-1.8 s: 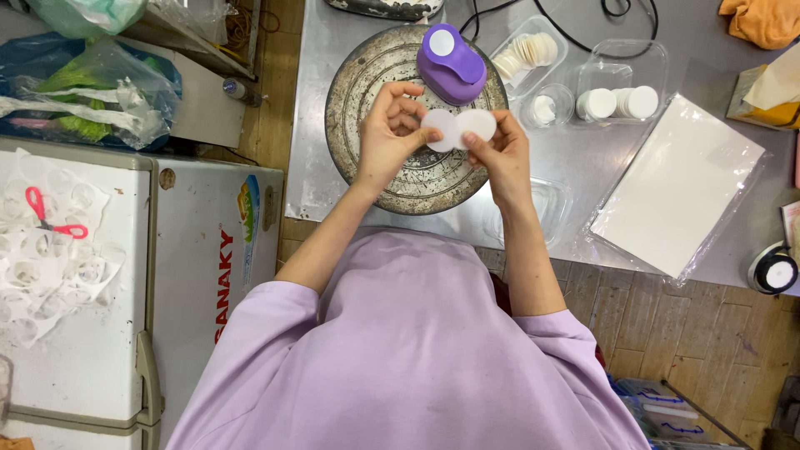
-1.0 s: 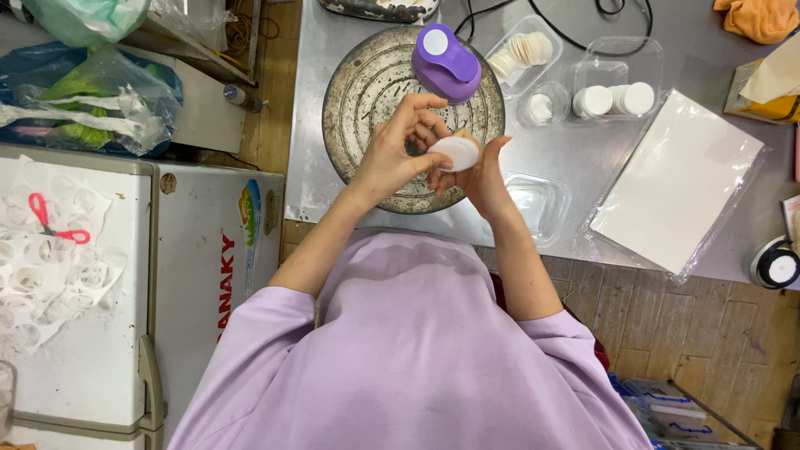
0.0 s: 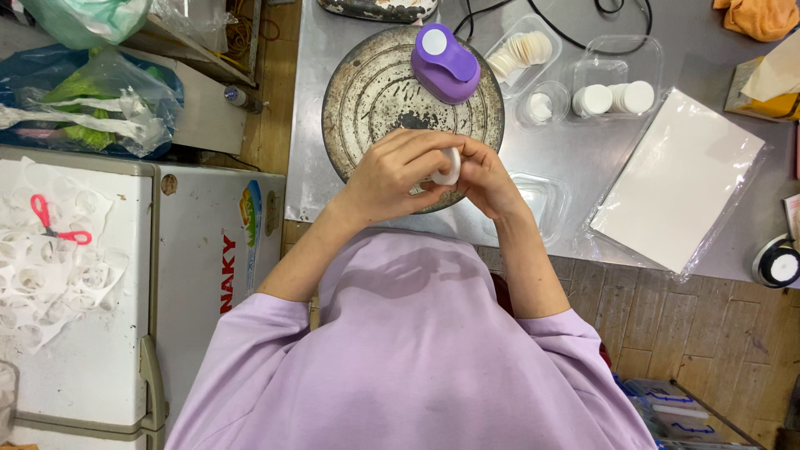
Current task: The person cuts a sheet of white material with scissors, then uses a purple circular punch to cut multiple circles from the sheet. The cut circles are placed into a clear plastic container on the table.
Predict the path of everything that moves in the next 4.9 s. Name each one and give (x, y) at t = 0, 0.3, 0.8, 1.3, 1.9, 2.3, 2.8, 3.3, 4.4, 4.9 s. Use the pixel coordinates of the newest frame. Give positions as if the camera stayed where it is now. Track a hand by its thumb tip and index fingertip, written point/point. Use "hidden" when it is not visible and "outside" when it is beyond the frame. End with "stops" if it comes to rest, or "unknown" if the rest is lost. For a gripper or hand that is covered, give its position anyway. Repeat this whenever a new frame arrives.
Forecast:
stack of white circles: (448, 166) (450, 164) (463, 148) (588, 102) (612, 97) (611, 96) (626, 89) (641, 82) (592, 93) (592, 93)
thin white paper cutout: hidden hidden hidden hidden hidden hidden hidden hidden (597, 103) (494, 137)
left hand: (448, 183)/(439, 171) (452, 186)/(440, 170) (451, 169)/(452, 152) (407, 177)/(399, 164) (405, 181)/(399, 166) (398, 180)/(393, 166) (398, 182)/(391, 168) (393, 181)/(387, 168) (389, 183)/(386, 169) (475, 151)/(470, 132)
right hand: (464, 165)/(439, 141) (465, 167)/(443, 147) (471, 157)/(477, 149) (586, 104)/(597, 102) (599, 104)/(605, 105) (576, 106)/(590, 91) (576, 108)/(589, 94) (626, 84)/(639, 74) (598, 95)/(606, 90) (514, 133)/(542, 114)

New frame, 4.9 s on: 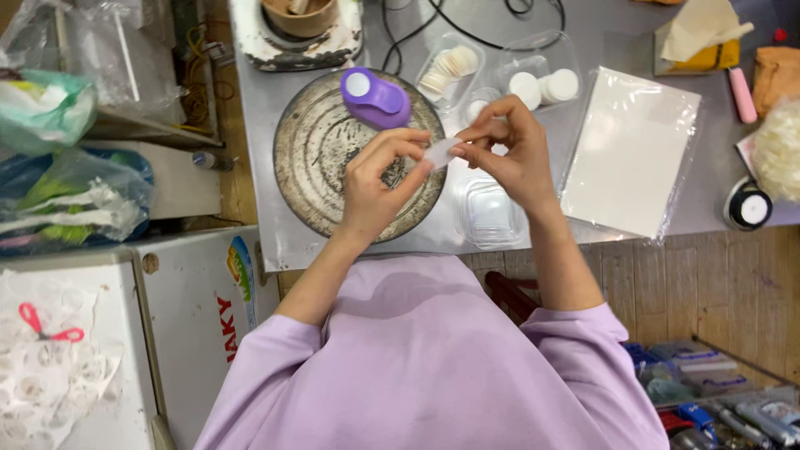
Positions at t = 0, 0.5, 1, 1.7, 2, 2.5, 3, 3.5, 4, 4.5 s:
thin white paper cutout: (441, 153) (432, 170) (432, 172) (423, 190) (416, 183) (402, 192) (413, 178) (404, 183) (402, 172) hidden
left hand: (427, 170)/(417, 154) (434, 195)/(417, 191) (426, 190)/(406, 171) (426, 193)/(409, 159) (421, 171)/(395, 152) (408, 183)/(388, 163) (419, 174)/(407, 150) (397, 174)/(384, 164) (387, 169)/(389, 158) (338, 188)/(350, 185)
right hand: (460, 144)/(481, 121) (464, 178)/(451, 167) (441, 178)/(455, 162) (429, 186)/(458, 160) (420, 187)/(441, 161) (423, 198)/(437, 179) (429, 179)/(428, 178) (413, 200)/(418, 181) (415, 181)/(411, 170) (437, 93)/(445, 90)

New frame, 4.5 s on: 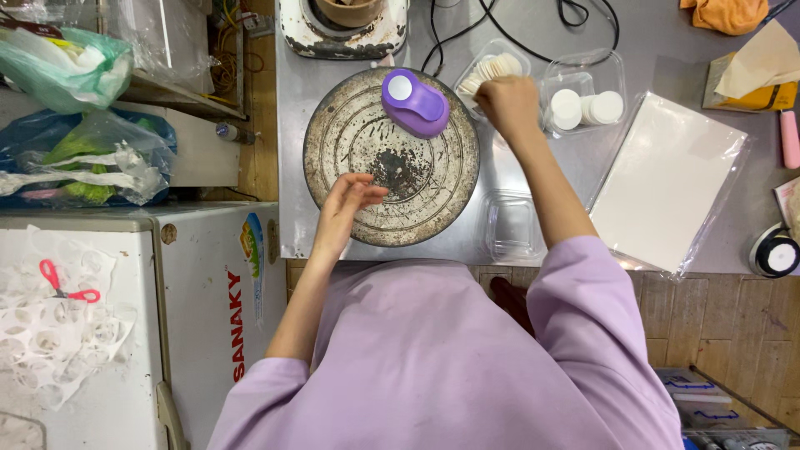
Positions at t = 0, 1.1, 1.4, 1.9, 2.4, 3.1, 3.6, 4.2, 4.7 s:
plastic pack of white sheets: (668, 184) (668, 184) (668, 184) (668, 184) (646, 182) (667, 209) (707, 271) (620, 225) (623, 224)
left hand: (360, 182)/(373, 179) (290, 249)/(296, 238) (334, 246)/(340, 237) (509, 277)/(511, 264) (591, 255)/(615, 240) (632, 221)/(651, 223) (618, 223)/(630, 154) (574, 193)/(564, 146) (569, 158)/(564, 164)
right hand: (470, 95)/(480, 93) (499, 88)/(503, 73) (548, 136)/(552, 138) (628, 254)/(649, 256) (603, 253)/(607, 245) (583, 253)/(556, 238) (693, 272)/(674, 227) (666, 263)/(676, 252) (591, 239)/(622, 218)

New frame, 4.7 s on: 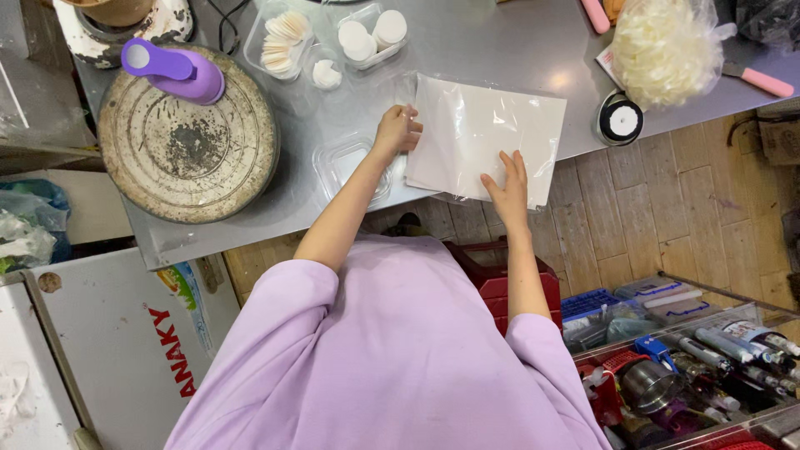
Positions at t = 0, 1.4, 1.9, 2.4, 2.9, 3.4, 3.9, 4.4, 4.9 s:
plastic pack of white sheets: (484, 140) (487, 142) (493, 151) (491, 148) (484, 144) (509, 136) (524, 104) stops
white sheet: hidden hidden hidden (481, 144) (474, 138) (458, 113) (325, 88) (183, 57) (242, 89)
left hand: (420, 95)/(425, 104) (410, 108)/(412, 105) (419, 111)/(422, 117) (418, 97)/(422, 96) (421, 84)/(418, 85) (407, 86)/(394, 68) (260, 111)/(264, 92) (150, 131)/(94, 104) (167, 134)/(145, 120)
right hand: (476, 168)/(499, 139) (504, 169)/(510, 156) (554, 179)/(577, 169) (542, 178)/(555, 168) (542, 183)/(550, 177) (568, 160)/(563, 166) (405, 144)/(453, 29) (285, 64)/(295, 35) (303, 91)/(309, 73)

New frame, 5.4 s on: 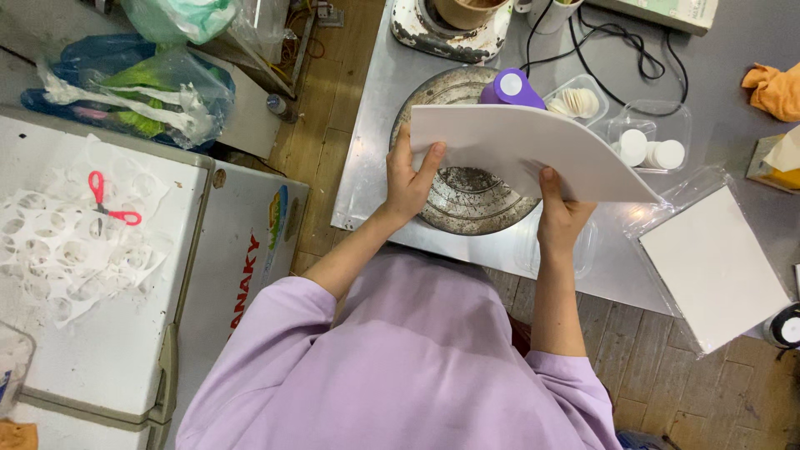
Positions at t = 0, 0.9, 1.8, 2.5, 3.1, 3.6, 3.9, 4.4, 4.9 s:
purple circle punch: (511, 90) hidden (480, 121) (443, 129) (438, 136) (435, 137) (431, 141) (430, 141) (447, 126)
white sheet: (522, 150) (522, 123) (525, 206) (501, 198) (466, 218) (459, 233) (460, 236) (451, 238) (477, 218)
left hand: (438, 147)/(432, 129) (436, 136)/(437, 116) (462, 117)/(491, 102) (455, 84)/(443, 69) (442, 86)/(437, 91) (443, 90)/(433, 106) (432, 98)/(422, 115) (422, 104)/(415, 125) (465, 95)/(449, 72)
right hand: (547, 171)/(552, 163) (530, 169)/(535, 163) (541, 226)/(545, 221) (520, 212)/(522, 210) (487, 222)/(488, 218) (480, 234)/(482, 229) (479, 236)/(480, 233) (470, 244)/(471, 243) (497, 225)/(498, 226)

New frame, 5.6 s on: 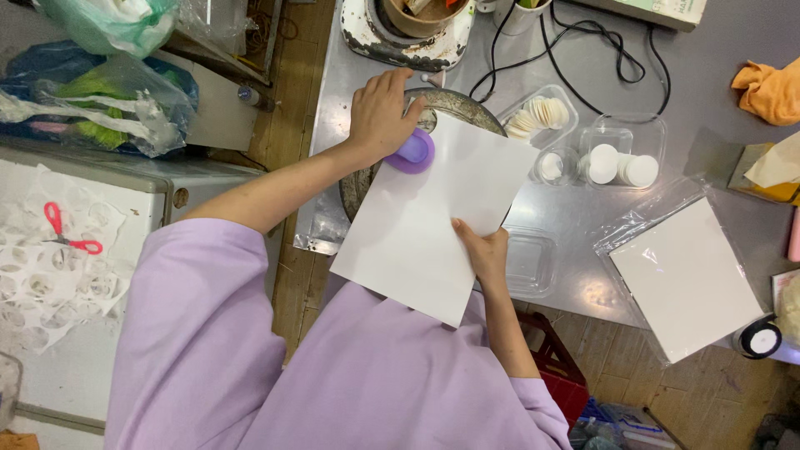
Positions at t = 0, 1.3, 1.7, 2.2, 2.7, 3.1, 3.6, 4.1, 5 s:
white sheet: (435, 212) (453, 189) (455, 187) (456, 188) (441, 197) (451, 192) (472, 169) (472, 169) (494, 148)
left hand: (421, 100)/(408, 72) (439, 92)/(405, 41) (437, 91)/(404, 46) (431, 101)/(403, 62) (401, 113)/(406, 88) (419, 116)/(407, 72) (424, 113)/(410, 69) (420, 115)/(409, 73) (448, 94)/(428, 41)
right hand: (456, 223)/(458, 222) (471, 199)/(476, 195) (473, 196)/(478, 193) (473, 196)/(477, 194) (466, 204)/(468, 203) (471, 201)/(475, 200) (485, 180)/(489, 180) (484, 181)/(487, 180) (501, 159)/(509, 156)

